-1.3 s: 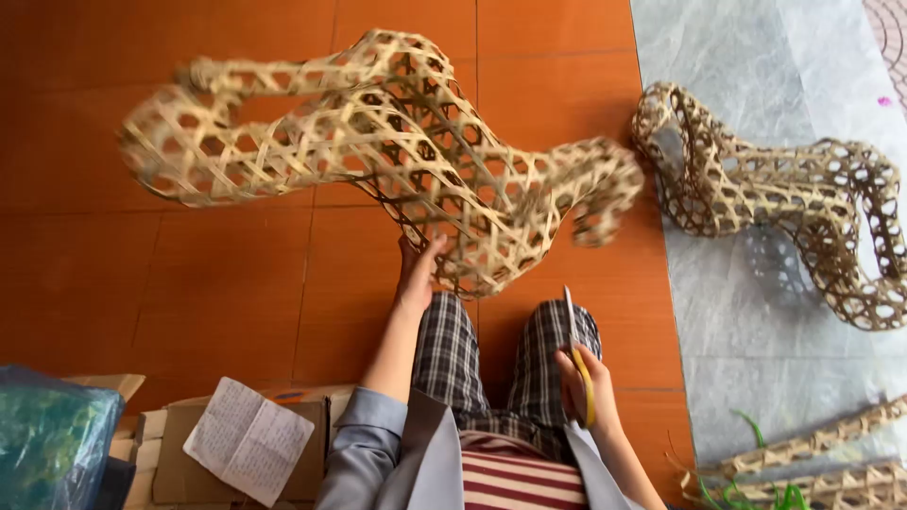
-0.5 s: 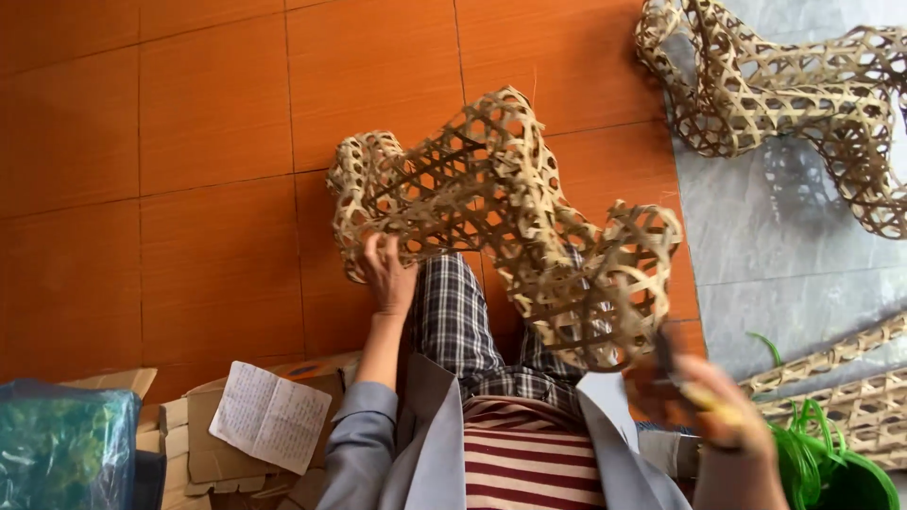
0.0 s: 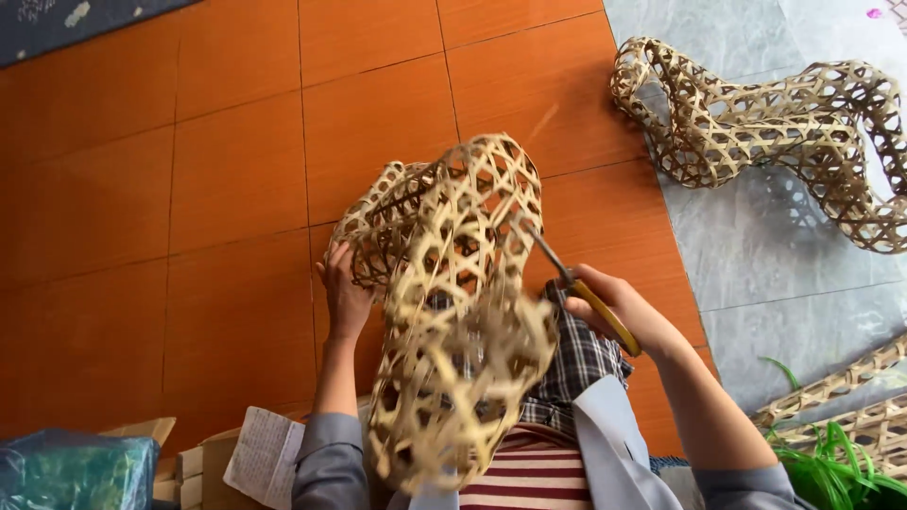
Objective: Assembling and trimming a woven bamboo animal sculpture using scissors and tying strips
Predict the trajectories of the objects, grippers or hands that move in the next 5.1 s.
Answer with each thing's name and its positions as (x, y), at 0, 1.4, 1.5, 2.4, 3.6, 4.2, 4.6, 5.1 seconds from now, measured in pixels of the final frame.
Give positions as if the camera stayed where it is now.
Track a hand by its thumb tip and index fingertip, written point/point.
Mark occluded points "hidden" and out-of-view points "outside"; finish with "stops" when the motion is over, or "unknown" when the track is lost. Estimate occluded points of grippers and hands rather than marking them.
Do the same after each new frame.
yellow-handled scissors: (578, 288) hidden hidden (659, 375) stops
pale woven bamboo horse frame: (446, 290) (485, 268) (489, 273) (469, 257) (533, 159) (527, 182) (536, 208) (546, 211)
darker woven bamboo horse frame: (439, 227) (479, 225) (483, 235) (484, 220) (623, 81) (633, 105) (638, 136) (646, 128)
left hand: (383, 279)/(354, 249) (425, 291)/(428, 261) (430, 304)/(437, 272) (531, 354)/(530, 346) (535, 321)/(532, 282) (500, 322)/(501, 283) (478, 358)/(487, 312) (473, 361)/(477, 309)
right hand: (557, 304)/(559, 292) (669, 345)/(673, 346) (700, 290)/(691, 288) (547, 290)/(566, 259) (624, 263)/(652, 229) (642, 268)/(657, 238) (612, 218)/(656, 189) (632, 205)/(646, 199)

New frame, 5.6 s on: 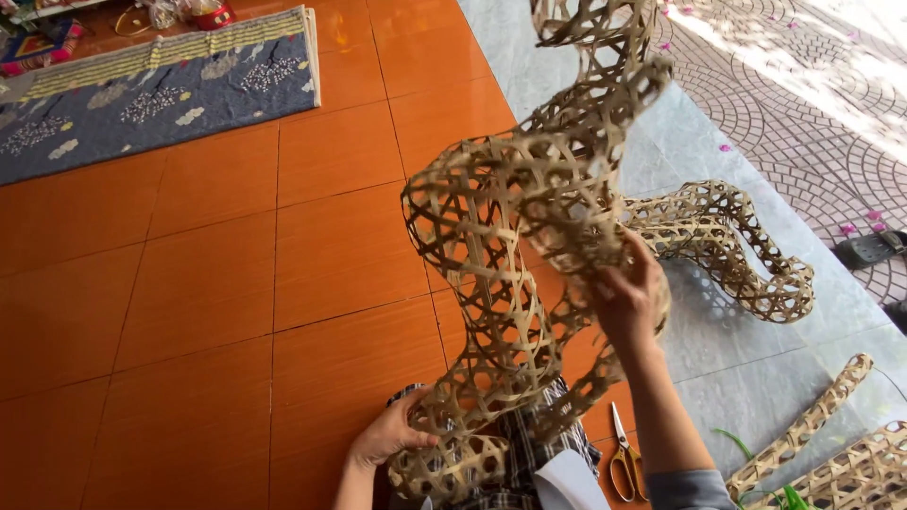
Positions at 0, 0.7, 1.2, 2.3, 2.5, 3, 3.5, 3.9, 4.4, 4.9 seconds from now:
pale woven bamboo horse frame: (489, 297) (492, 307) (445, 298) (456, 298) (460, 286) (450, 290) (510, 332) (480, 329) (446, 330) (429, 290)
darker woven bamboo horse frame: (581, 220) (584, 237) (577, 228) (579, 233) (566, 247) (557, 256) (641, 270) (619, 261) (633, 246) (689, 250)
small bamboo tying strip: hidden hidden (474, 245) (334, 256) (270, 235) hidden hidden hidden hidden hidden
left hand: (439, 437)/(439, 387) (447, 438)/(448, 395) (395, 354)/(351, 304) (323, 257)/(323, 265) (349, 282)/(292, 235) (494, 358)/(483, 322) (494, 353)/(481, 321) (493, 380)/(488, 339) (521, 442)/(509, 394) (501, 416)/(470, 381)
right hand: (591, 272)/(598, 274) (585, 288)/(585, 278) (574, 292)/(584, 297) (584, 307)/(597, 313) (572, 311)/(584, 315) (573, 322)/(580, 329) (642, 304)/(653, 312) (627, 308)/(636, 313) (633, 300)/(636, 306) (561, 326)/(555, 335)

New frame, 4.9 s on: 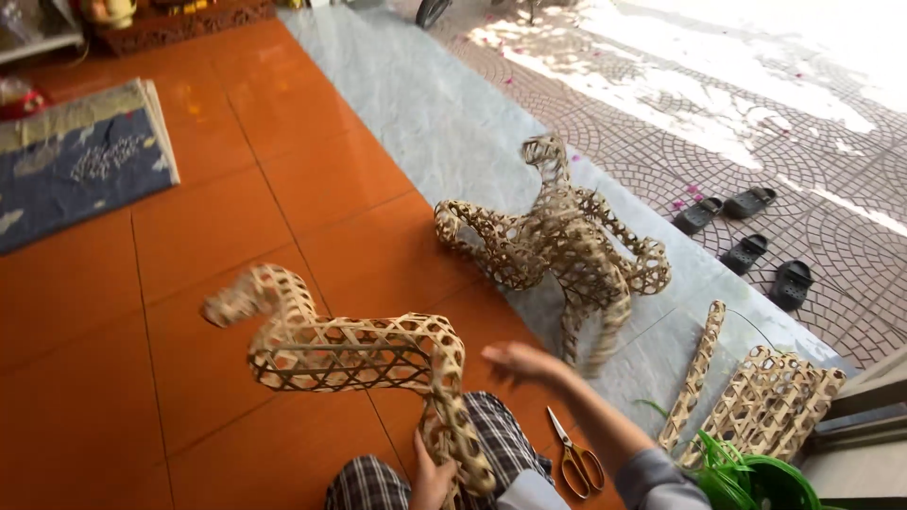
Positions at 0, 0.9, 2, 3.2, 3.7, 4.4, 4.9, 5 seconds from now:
pale woven bamboo horse frame: (347, 351) (289, 380) (292, 345) (345, 347) (331, 353) (305, 329) (382, 237) (391, 229)
left hand: (452, 458)/(413, 433) (214, 434)/(220, 377) (297, 389)/(281, 368) (407, 321)/(377, 288) (380, 334)/(342, 310) (297, 376)/(258, 355) (375, 409)/(335, 375) (376, 418)/(345, 386)
right hand: (484, 351)/(481, 361) (446, 404)/(441, 370) (445, 397)/(435, 379) (384, 383)/(357, 411) (339, 394)/(308, 413) (442, 332)/(457, 302) (430, 316)/(428, 309) (426, 313)/(423, 304)

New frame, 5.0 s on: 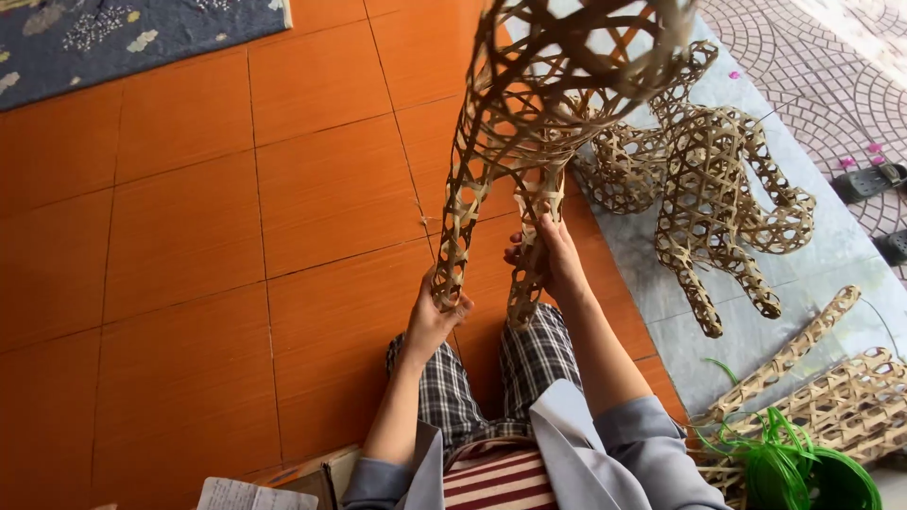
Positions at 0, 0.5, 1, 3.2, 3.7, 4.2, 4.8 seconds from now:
pale woven bamboo horse frame: (531, 113) (526, 117) (397, 226) hidden hidden (308, 297) (308, 297)
narrow woven bamboo tube: (784, 354) (784, 354) (784, 354) (784, 354) (805, 351) outside (367, 301)
left hand: (472, 303)/(446, 266) (458, 299)/(443, 262) (385, 290)/(362, 243) unknown
right hand: (544, 216)/(538, 206) (545, 229)/(549, 212) (542, 251)/(579, 212) (672, 398)/(685, 395) (723, 398)/(738, 411) (742, 409)/(750, 404) (535, 316)/(524, 302)

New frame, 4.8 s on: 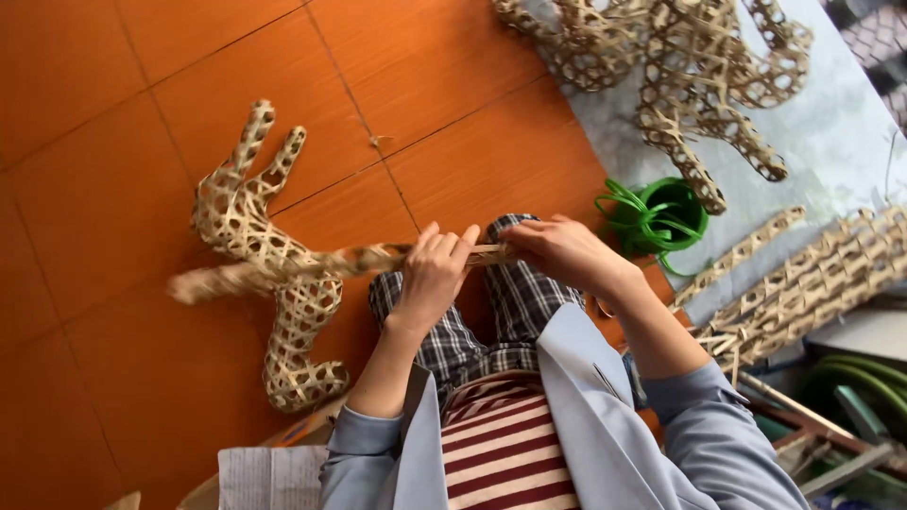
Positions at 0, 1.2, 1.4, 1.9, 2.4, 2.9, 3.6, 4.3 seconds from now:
narrow woven bamboo tube: (333, 265) (443, 321) (447, 315) (455, 303) (443, 303) (446, 310) (432, 320) (431, 312)
left hand: (462, 263)/(476, 229) (449, 262)/(473, 247) (453, 262)/(475, 247) (466, 267)/(471, 236) (449, 268)/(449, 240) (462, 280)/(459, 248) (437, 253)/(455, 240) (451, 258)/(461, 240)
right hand: (515, 253)/(501, 240) (474, 241)/(480, 239) (480, 240)/(479, 237) (490, 219)/(485, 218) (462, 252)/(467, 244) (469, 259)/(475, 260) (504, 227)/(504, 238) (482, 228)/(474, 225)

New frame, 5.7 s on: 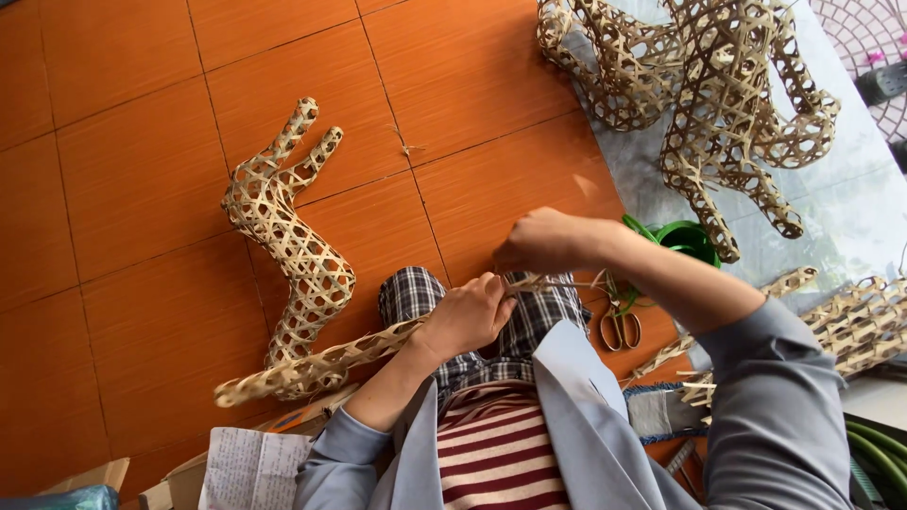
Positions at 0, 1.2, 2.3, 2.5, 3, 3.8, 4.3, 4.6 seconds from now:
narrow woven bamboo tube: (368, 348) (352, 356) (433, 324) (431, 326) (430, 325) (445, 321) (445, 316) (442, 324)
left hand: (512, 304)/(498, 292) (486, 271)/(486, 260) (464, 238)/(478, 266) (462, 243)/(477, 265) (465, 249)/(477, 252) (482, 251)/(481, 207) (481, 250)/(482, 213) (473, 242)/(479, 207)
right hand: (506, 268)/(504, 270) (500, 256)/(505, 265) (489, 219)/(467, 195) (489, 212)/(469, 184) (486, 213)/(481, 208) (499, 229)/(492, 220) (491, 235)/(483, 217) (488, 244)/(479, 210)

